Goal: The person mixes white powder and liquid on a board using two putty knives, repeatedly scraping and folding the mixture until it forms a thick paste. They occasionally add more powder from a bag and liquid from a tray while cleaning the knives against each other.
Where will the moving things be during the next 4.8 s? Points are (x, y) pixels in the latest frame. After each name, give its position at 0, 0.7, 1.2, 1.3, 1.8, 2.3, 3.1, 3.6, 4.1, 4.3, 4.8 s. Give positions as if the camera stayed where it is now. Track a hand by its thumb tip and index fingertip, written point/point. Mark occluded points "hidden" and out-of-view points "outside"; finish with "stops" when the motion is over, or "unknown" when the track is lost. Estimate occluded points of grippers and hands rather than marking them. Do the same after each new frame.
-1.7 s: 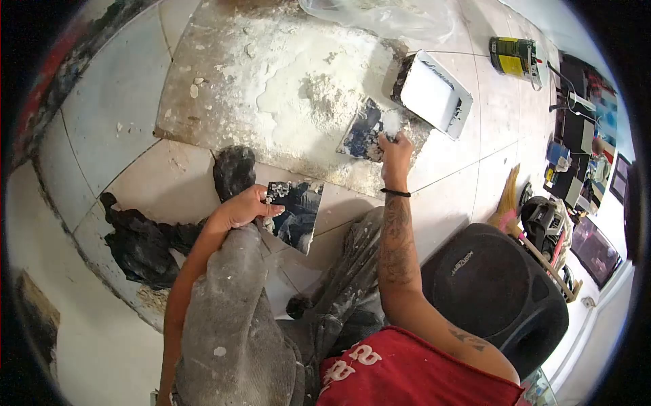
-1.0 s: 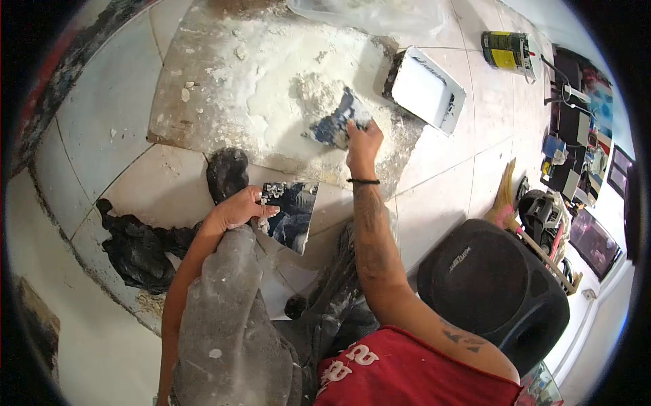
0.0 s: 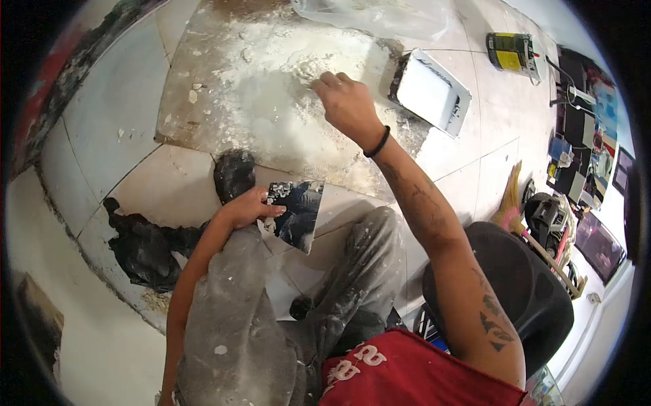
paste-coated gray putty knife: (312, 86) (330, 67) (325, 80) (323, 60) (310, 82) (310, 91) (313, 83) (317, 80) (324, 75) (317, 99) (316, 71)
right hand: (329, 97)/(319, 90) (357, 73)/(343, 61) (352, 87)/(336, 76) (351, 69)/(336, 56) (341, 89)/(332, 85) (339, 96)/(330, 88) (337, 91)/(333, 85) (341, 89)/(336, 83) (346, 80)/(340, 77) (337, 106)/(330, 98) (336, 77)/(330, 72)

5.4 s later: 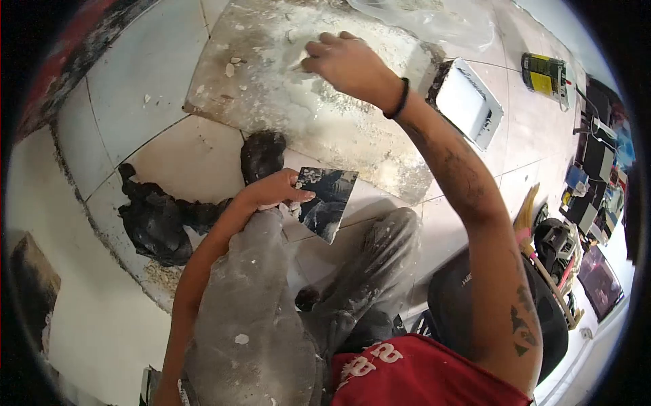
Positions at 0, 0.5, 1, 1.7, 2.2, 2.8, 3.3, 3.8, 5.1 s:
blue steel putty knife: (324, 201) (325, 202) (324, 201) (307, 117) (360, 95) (338, 72) (340, 69) (323, 50) (357, 103)
paste-coated gray putty knife: (302, 65) (352, 65) (341, 69) (385, 115) (380, 119) (338, 155) (320, 121) (372, 107) (379, 110)
left hand: (312, 198)/(306, 198) (308, 199)/(307, 198) (310, 197)/(306, 198) (307, 120)/(302, 123) (358, 102)/(347, 102) (332, 73)/(321, 72) (339, 66)/(327, 67) (319, 49)/(314, 48) (357, 109)/(346, 113)
right hand: (320, 69)/(311, 66) (343, 97)/(343, 93) (342, 107)/(336, 100) (384, 111)/(395, 105) (385, 118)/(392, 122) (322, 176)/(322, 171) (314, 130)/(317, 122) (373, 102)/(382, 98) (382, 104)/(390, 101)

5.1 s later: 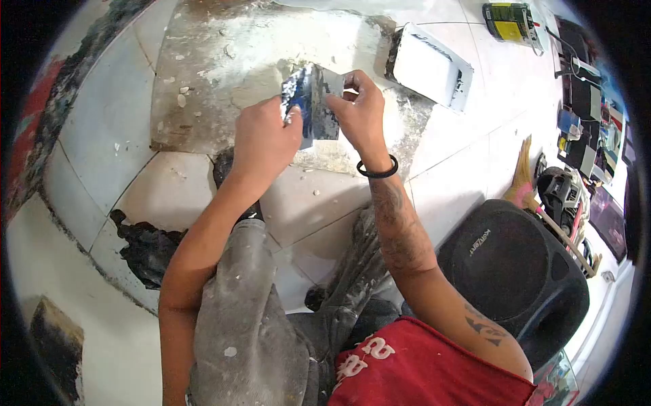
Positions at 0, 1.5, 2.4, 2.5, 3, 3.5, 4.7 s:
blue steel putty knife: (298, 103) (277, 115) (313, 100) (305, 90) (303, 73) (293, 114) (317, 135)
paste-coated gray putty knife: (328, 101) (329, 101) (335, 109) (333, 108) (337, 112) (326, 102) (328, 90)
left hand: (298, 109)/(290, 116) (264, 118)/(258, 119) (294, 101)/(293, 95) (287, 89)/(288, 85) (279, 95)/(276, 93) (306, 139)/(309, 132) (300, 164)/(306, 153)
right hand: (329, 95)/(338, 89) (352, 119)/(344, 114) (328, 152)/(331, 149) (327, 152)/(331, 150) (351, 136)/(334, 127) (349, 125)/(332, 113) (364, 116)/(353, 99)

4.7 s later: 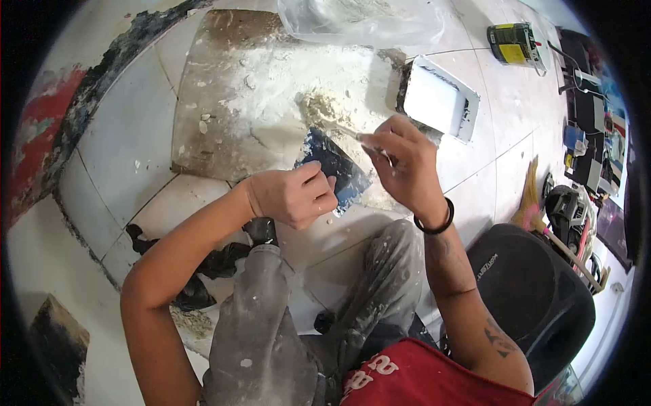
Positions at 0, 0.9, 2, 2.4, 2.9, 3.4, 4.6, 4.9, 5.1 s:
blue steel putty knife: (333, 171) (347, 116) (304, 111) (304, 124) (305, 134) (303, 140) (325, 163) (298, 186) (293, 196)
paste-coated gray putty knife: (344, 131) (364, 131) (395, 137) (326, 141) (341, 146) (345, 154) (344, 129) (339, 129) (332, 134)
left hand: (317, 197)/(322, 187) (335, 148)/(322, 151) (297, 112)/(290, 110) (302, 132)/(298, 123) (298, 137)/(296, 128) (287, 136)/(288, 135) (301, 170)/(310, 163) (286, 193)/(279, 197) (285, 199)/(274, 199)
right hand: (377, 155)/(366, 140) (349, 177)/(350, 170) (413, 145)/(424, 142) (343, 172)/(339, 152) (355, 168)/(350, 141) (378, 187)/(361, 167) (371, 141)/(356, 130) (353, 144)/(347, 139) (352, 142)/(347, 137)

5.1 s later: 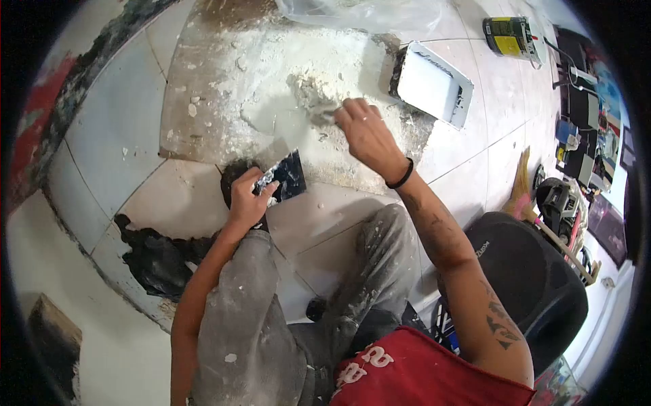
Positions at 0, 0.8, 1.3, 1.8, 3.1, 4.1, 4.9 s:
blue steel putty knife: (284, 179) (279, 175) (280, 176) (281, 175) (280, 169) (301, 109) (300, 84)
paste-coated gray putty knife: (324, 115) (317, 103) (315, 100) (318, 94) (313, 93) (358, 111) (343, 137)
left hand: (275, 182)/(264, 182) (272, 180)/(263, 178) (274, 180)/(266, 176) (275, 182)/(265, 180) (269, 172)/(265, 171) (302, 98)/(286, 82) (292, 70)/(277, 71)
right hand: (344, 123)/(340, 118) (334, 108)/(333, 105) (330, 106)/(325, 101) (330, 92)/(326, 87) (334, 88)/(329, 84) (371, 116)/(373, 107) (344, 161)/(340, 155)

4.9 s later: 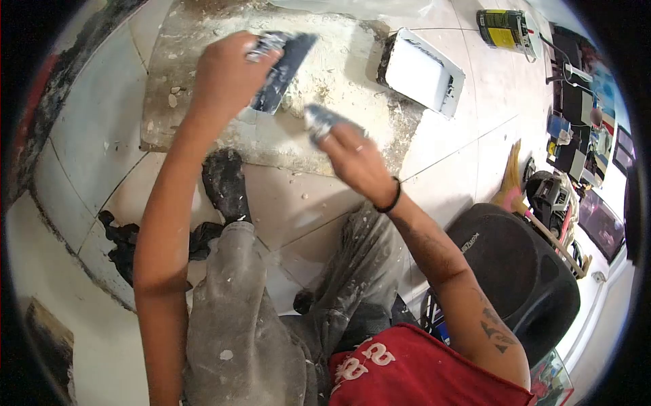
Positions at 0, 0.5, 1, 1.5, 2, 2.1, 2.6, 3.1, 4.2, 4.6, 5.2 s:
blue steel putty knife: (282, 69) (169, 143) (250, 158) (256, 167) stops
paste-coated gray putty knife: (328, 124) (267, 108) (317, 95) (342, 113) (316, 101) (317, 113) (320, 94) (316, 103) (314, 77) (310, 81) (309, 61)
left hand: (273, 54)/(258, 56) (142, 154)/(146, 148) (222, 152)/(227, 150) (237, 154)/(243, 155) (239, 156)/(244, 155) stops
right hand: (328, 150)/(324, 143) (245, 127)/(243, 119) (325, 88)/(334, 84) (351, 122)/(337, 108) (336, 109)/(324, 106) (332, 117)/(318, 112) (344, 101)/(335, 98) (337, 106)/(323, 102) (333, 79)/(327, 81) (324, 80)/(320, 80) (328, 60)/(319, 58)

